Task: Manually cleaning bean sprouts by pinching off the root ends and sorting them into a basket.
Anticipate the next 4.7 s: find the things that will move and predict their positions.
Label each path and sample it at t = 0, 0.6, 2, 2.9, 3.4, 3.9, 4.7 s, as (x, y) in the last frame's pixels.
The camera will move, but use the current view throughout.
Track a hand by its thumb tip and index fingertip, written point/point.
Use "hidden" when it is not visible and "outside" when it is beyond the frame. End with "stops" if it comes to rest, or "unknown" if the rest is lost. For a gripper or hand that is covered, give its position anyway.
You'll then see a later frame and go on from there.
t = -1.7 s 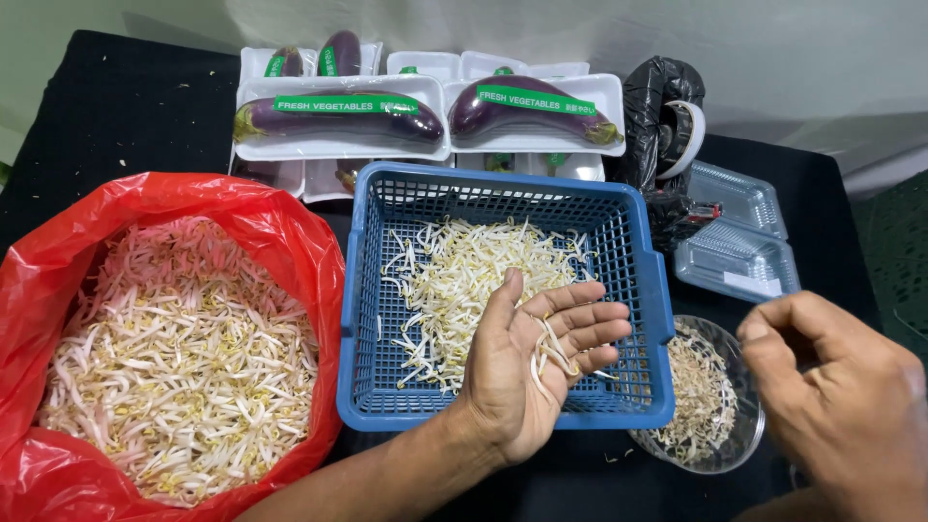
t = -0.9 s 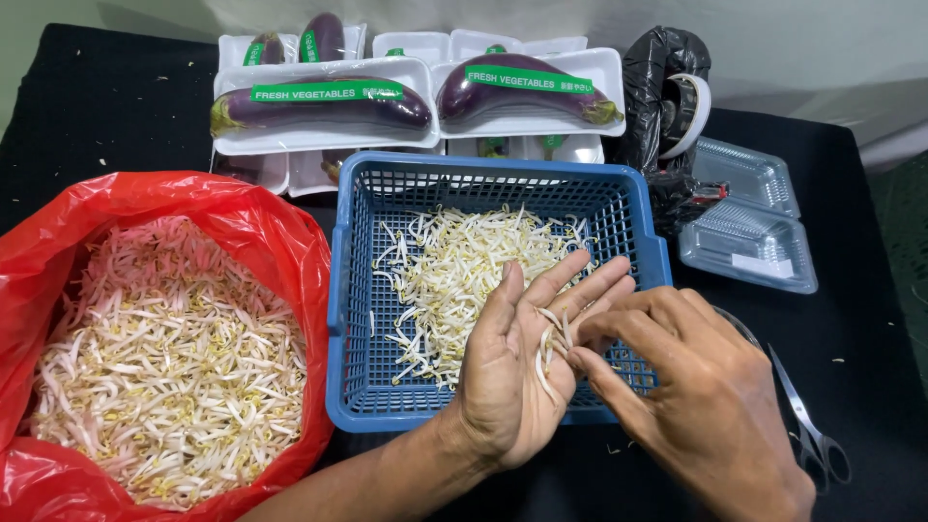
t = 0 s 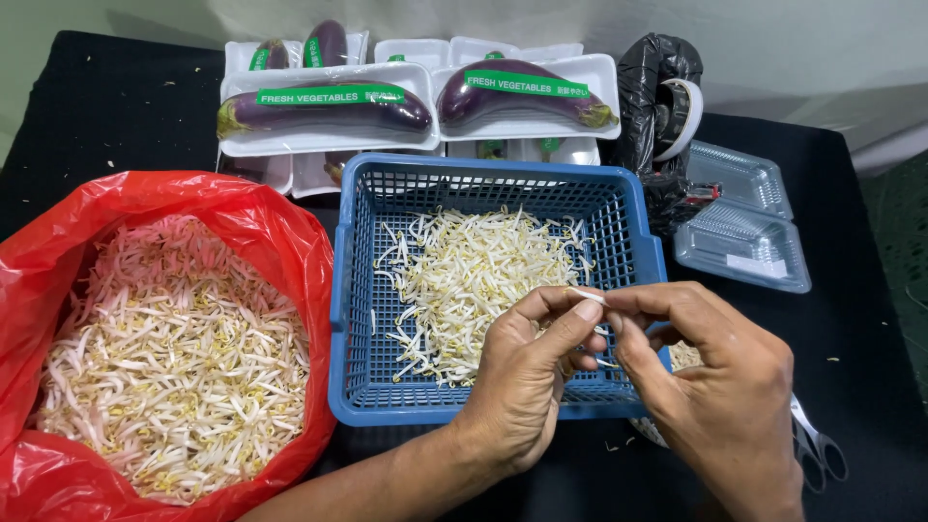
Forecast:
small bunch of bean sprouts: (568, 355) hidden (542, 343) (545, 356) (536, 325) stops
left hand: (594, 308)/(596, 301) (586, 297)/(586, 312) (503, 262)/(580, 255) (568, 306)/(594, 288) (585, 294)/(590, 288) (583, 289)/(590, 292) (581, 286)/(592, 299)
right hand: (614, 311)/(605, 304) (614, 302)/(613, 310) (565, 349)/(563, 331) (598, 316)/(600, 299) (594, 293)/(601, 287) (598, 292)/(603, 293) (596, 297)/(598, 301)

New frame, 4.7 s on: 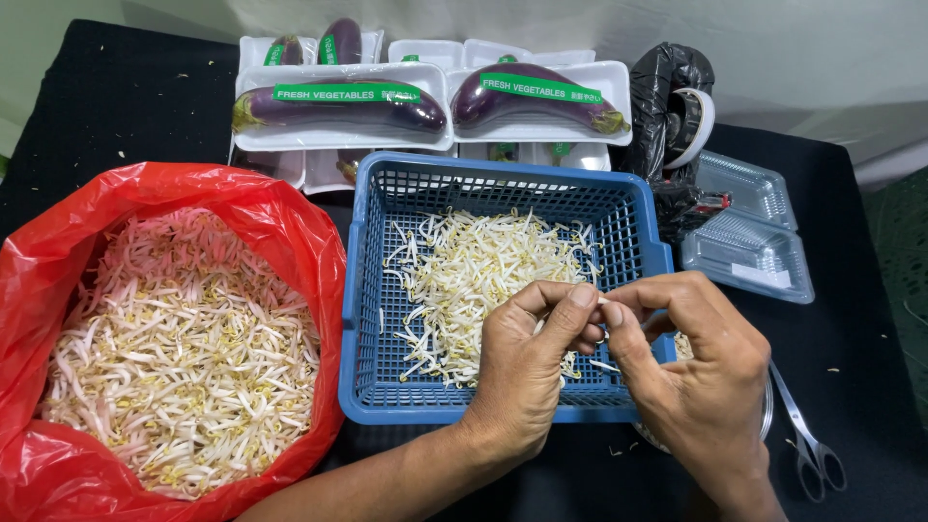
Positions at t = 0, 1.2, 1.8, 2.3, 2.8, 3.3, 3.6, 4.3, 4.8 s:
small bunch of bean sprouts: (551, 325) hidden hidden hidden (551, 329) (559, 342) (558, 341) (547, 319) (549, 342)
left hand: (591, 290)/(601, 303) (601, 300)/(600, 294) (607, 303)/(608, 310) (617, 317)/(633, 330) (487, 238)/(600, 242) (505, 245)/(611, 262) (582, 314)/(596, 287) (598, 298)/(594, 294) (508, 257)/(604, 268)
right hand: (607, 302)/(609, 306) (608, 300)/(609, 304) (621, 311)/(617, 315) (644, 362)/(657, 314) (634, 344)/(625, 312) (576, 345)/(571, 325) (627, 299)/(611, 275) (615, 294)/(615, 301) (736, 322)/(751, 375)

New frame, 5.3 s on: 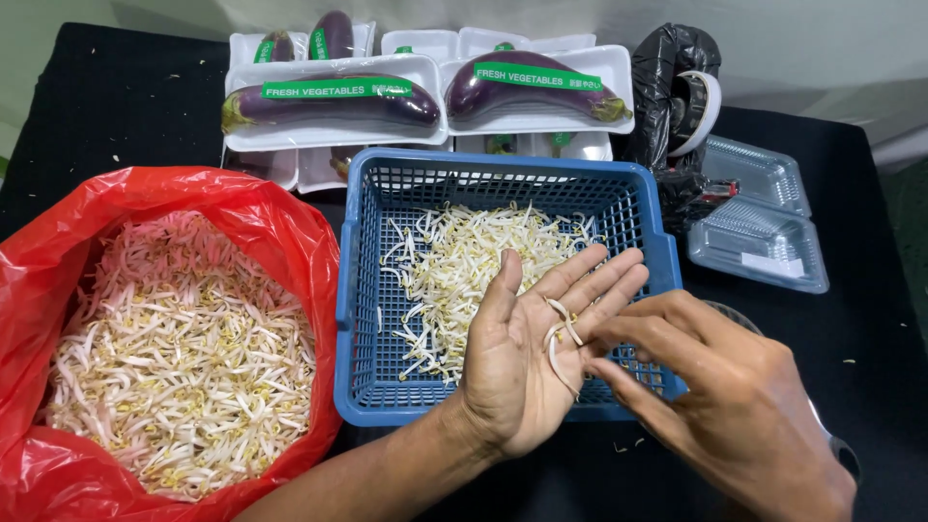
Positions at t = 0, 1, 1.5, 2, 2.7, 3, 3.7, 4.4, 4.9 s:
small bunch of bean sprouts: (561, 339) (556, 339) (564, 340) (550, 341) (566, 358) (562, 329) (560, 332) (557, 335) (565, 343)
left hand: (510, 250)/(607, 245) (625, 319)/(628, 310) (629, 335)/(631, 336) (545, 263)/(626, 289) (509, 253)/(617, 265) (542, 266)/(627, 282) (607, 300)/(620, 311) (628, 319)/(630, 330) (599, 297)/(610, 305)
right hand: (594, 368)/(595, 334) (642, 317)/(647, 337) (647, 339)/(626, 317) (733, 323)/(726, 323) (567, 354)/(568, 339) (606, 337)/(595, 322) (635, 309)/(642, 309) (645, 313)/(642, 325) (773, 343)/(779, 360)

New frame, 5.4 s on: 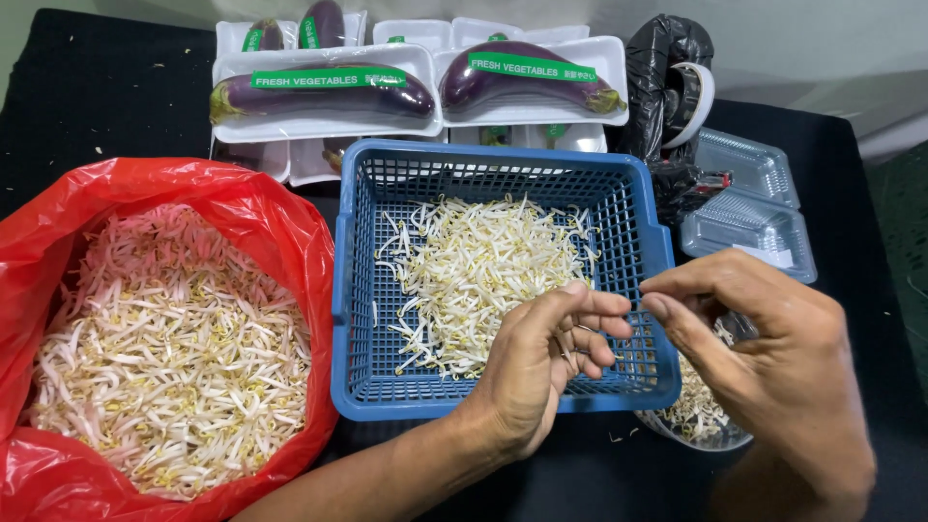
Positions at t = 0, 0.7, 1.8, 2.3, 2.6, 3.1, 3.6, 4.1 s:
small bunch of bean sprouts: (568, 342) (558, 318) (559, 334) (554, 340) (581, 340) (593, 329) (606, 317) hidden
left hand: (577, 287)/(627, 308) (506, 248)/(606, 241) (623, 321)/(623, 308) (538, 274)/(611, 312) (536, 268)/(627, 288) (555, 286)/(590, 280) (634, 330)/(636, 316) (622, 326)/(621, 337)
right hand: (645, 305)/(651, 296) (632, 373)/(629, 342) (630, 315)/(638, 322) (731, 341)/(731, 372) (644, 383)/(648, 346) (601, 365)/(588, 316) (629, 325)/(624, 303) (634, 314)/(640, 323)

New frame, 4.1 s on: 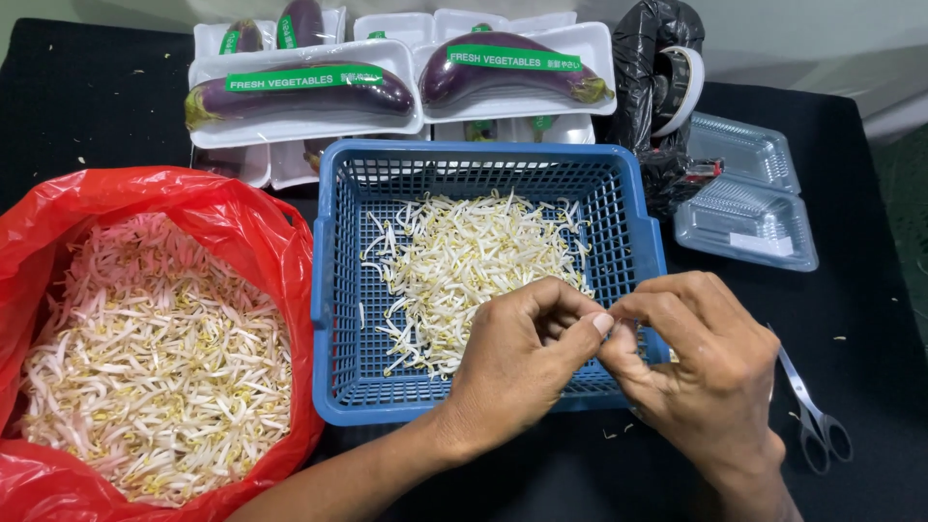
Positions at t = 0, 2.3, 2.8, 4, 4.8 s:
handful of bean sprouts: hidden hidden (177, 270) (208, 329) (252, 317)
left hand: (604, 319)/(603, 330) (223, 277)/(232, 267) (162, 278)/(177, 243) (163, 297)/(149, 271) (216, 284)/(222, 229)

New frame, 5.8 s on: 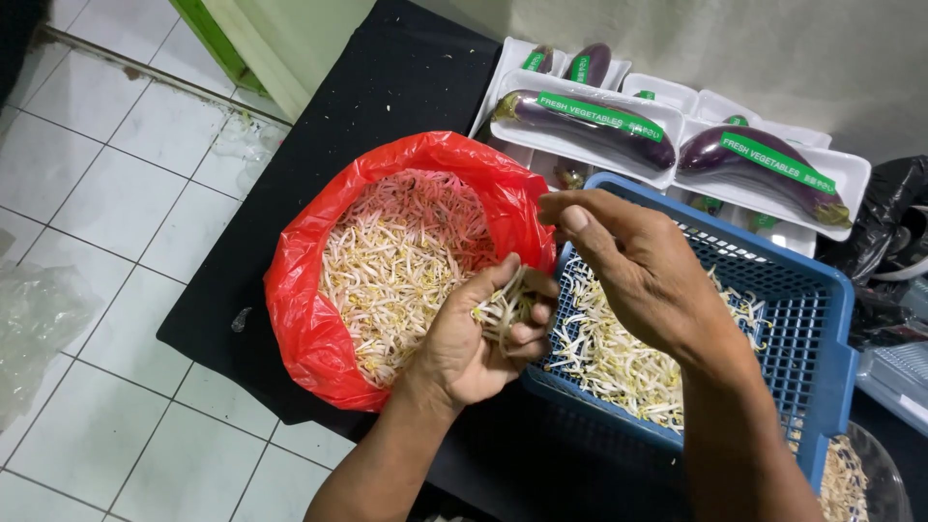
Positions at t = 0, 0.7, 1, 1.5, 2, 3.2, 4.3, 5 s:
handful of bean sprouts: (506, 307) (524, 325) (516, 320) (632, 399) (666, 427) (658, 424) (669, 424) (673, 440)
left hand: (518, 263)/(543, 285) (540, 275)/(565, 309) (535, 278)/(567, 262) (687, 400)/(685, 381) (722, 428)/(723, 420) (669, 365)/(730, 386) (672, 374)/(721, 387) (714, 400)/(737, 419)
right hand: (568, 223)/(538, 218) (565, 289)/(538, 259) (611, 279)/(599, 258) (712, 397)/(727, 379) (735, 434)/(746, 432) (849, 511)/(867, 493) (750, 458)/(745, 448) (805, 452)/(799, 460)

